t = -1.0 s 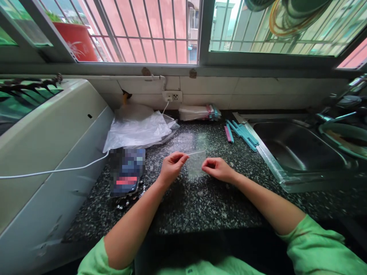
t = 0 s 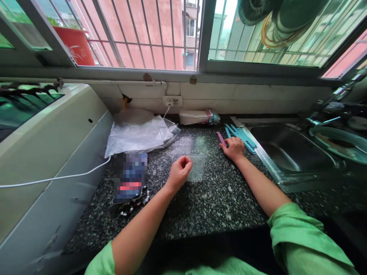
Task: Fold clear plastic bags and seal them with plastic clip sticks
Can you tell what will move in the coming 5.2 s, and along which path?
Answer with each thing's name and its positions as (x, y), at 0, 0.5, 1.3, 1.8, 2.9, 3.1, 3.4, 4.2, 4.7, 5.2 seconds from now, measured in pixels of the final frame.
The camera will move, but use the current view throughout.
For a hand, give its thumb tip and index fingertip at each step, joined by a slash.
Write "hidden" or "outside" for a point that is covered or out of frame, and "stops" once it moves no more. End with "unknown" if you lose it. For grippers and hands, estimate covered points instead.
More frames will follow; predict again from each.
small clear plastic bag: (196, 168) (197, 170) (193, 171) (194, 172) (194, 172) (190, 171) (189, 170) (192, 175) stops
pink clip stick: (221, 139) (217, 140) (200, 155) (196, 158) stops
left hand: (192, 163)/(190, 166) (195, 163)/(193, 167) (191, 160)/(192, 161) (196, 162)/(194, 161) (195, 163)/(194, 163) (190, 162)/(192, 162) (187, 162)/(188, 162) (187, 155)/(185, 164) stops
right hand: (220, 143)/(223, 143) (222, 144)/(224, 147) (208, 161)/(209, 162) (206, 163)/(206, 169) (205, 167)/(206, 166) (207, 164)/(207, 163) (207, 164)/(206, 162) stops

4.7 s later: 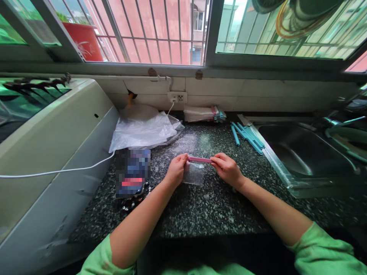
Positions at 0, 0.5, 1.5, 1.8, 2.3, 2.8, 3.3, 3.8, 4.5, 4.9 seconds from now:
small clear plastic bag: (194, 173) (193, 172) (192, 170) (192, 168) (191, 169) (191, 169) (191, 167) (191, 163) (199, 168) (199, 167)
pink clip stick: (199, 160) (199, 159) (207, 156) (212, 156) (214, 156) (214, 158) (214, 157) (222, 153) (213, 160) (211, 161)
left hand: (190, 153)/(188, 162) (190, 152)/(188, 161) (186, 150)/(186, 159) (185, 149)/(186, 158) (184, 149)/(185, 158) (184, 149)/(184, 159) (186, 151)/(184, 156) (190, 155)/(187, 151) (199, 159)/(194, 164) (198, 159)/(195, 162)
right hand: (212, 163)/(207, 161) (213, 162)/(208, 160) (214, 158)/(214, 157) (214, 158)/(214, 155) (213, 159)/(213, 155) (214, 159)/(213, 158) (214, 159)/(214, 159) (220, 153)/(220, 153) (212, 163)/(211, 163) (212, 163)/(211, 163)

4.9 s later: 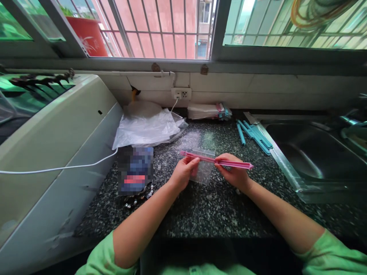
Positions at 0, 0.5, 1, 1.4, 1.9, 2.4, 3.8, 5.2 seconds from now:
pink clip stick: (216, 161) (217, 159) (212, 159) (205, 158) (203, 158) (200, 158) (205, 163) (203, 161)
left hand: (202, 158)/(198, 162) (201, 158)/(198, 163) (202, 159)/(199, 162) (204, 160)/(202, 161) (207, 162)/(205, 162) (208, 163)/(206, 162) (203, 160)/(201, 162) (198, 155)/(195, 162)

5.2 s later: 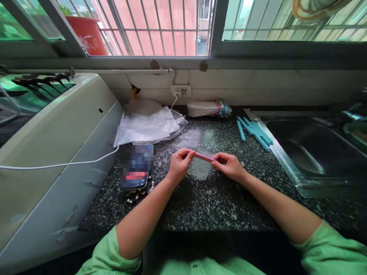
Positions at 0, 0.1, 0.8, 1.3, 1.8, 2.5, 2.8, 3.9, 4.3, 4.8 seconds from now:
small clear plastic bag: (200, 166) (199, 165) (203, 162) (199, 162) (198, 164) (204, 128) (204, 113) hidden hidden hidden
pink clip stick: (202, 157) (202, 156) (201, 155) (198, 153) (197, 155) (209, 121) (211, 107) hidden hidden hidden
larger translucent plastic bag: hidden hidden hidden hidden hidden hidden hidden hidden (169, 127) (181, 134)
left hand: (197, 151)/(194, 158) (197, 151)/(194, 157) (205, 160)/(202, 161) (200, 154)/(197, 155) (200, 155)/(197, 156) (202, 127)/(202, 130) (200, 117)/(201, 119) (194, 123)/(196, 122) (178, 138)/(180, 137) (183, 147)/(183, 137)
right hand: (211, 163)/(212, 163) (211, 161)/(213, 163) (212, 159)/(213, 160) (209, 163)/(209, 160) (209, 161)/(208, 160) (212, 131)/(214, 133) (213, 116)/(216, 117) (198, 119)/(199, 121) (178, 129)/(177, 129) (197, 137)/(196, 137)

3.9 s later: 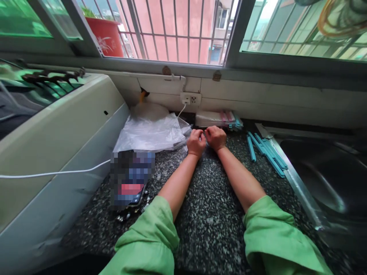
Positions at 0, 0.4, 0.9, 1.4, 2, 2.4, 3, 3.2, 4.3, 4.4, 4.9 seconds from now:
larger translucent plastic bag: hidden (175, 137) (186, 147) (217, 171) (219, 182) (220, 176) (215, 174) (216, 176) (222, 179) (219, 178) (208, 204)
left hand: (201, 134)/(204, 133) (182, 151)/(185, 150) (187, 162)/(189, 151) (197, 176)/(201, 175) (200, 185)/(203, 184) (201, 179)/(200, 181) (196, 178)/(193, 160) (202, 181)/(201, 171) (212, 178)/(209, 179) (211, 176)/(207, 176) (205, 180)/(203, 183)
right hand: (206, 130)/(207, 132) (184, 140)/(183, 139) (203, 151)/(202, 151) (244, 186)/(242, 176) (238, 188)/(233, 187) (236, 184)/(238, 190) (237, 183)/(239, 187) (239, 184)/(240, 184) (233, 189)/(235, 172) (234, 185)/(235, 172) (220, 194)/(223, 196)

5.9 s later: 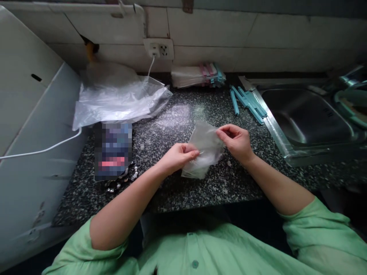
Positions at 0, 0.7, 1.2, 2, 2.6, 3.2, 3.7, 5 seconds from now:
larger translucent plastic bag: (202, 150) (195, 152) (194, 152) (194, 156) (187, 155) (183, 151) stops
teal clip stick: (235, 102) (235, 102) (235, 102) (235, 102) (213, 106) (184, 125) (183, 130) (186, 130)
left hand: (204, 152)/(198, 157) (192, 136)/(188, 143) (192, 137)/(189, 140) (194, 140)/(191, 142) (188, 137)/(183, 140) (180, 136)/(178, 136) (181, 134)/(177, 135) (178, 136)/(176, 135)
right hand: (215, 132)/(216, 135) (204, 145)/(206, 146) (205, 146)/(206, 148) (234, 111)/(240, 110) (222, 117)/(222, 118) (203, 137)/(203, 136) (203, 137)/(201, 139) (204, 137)/(203, 134)

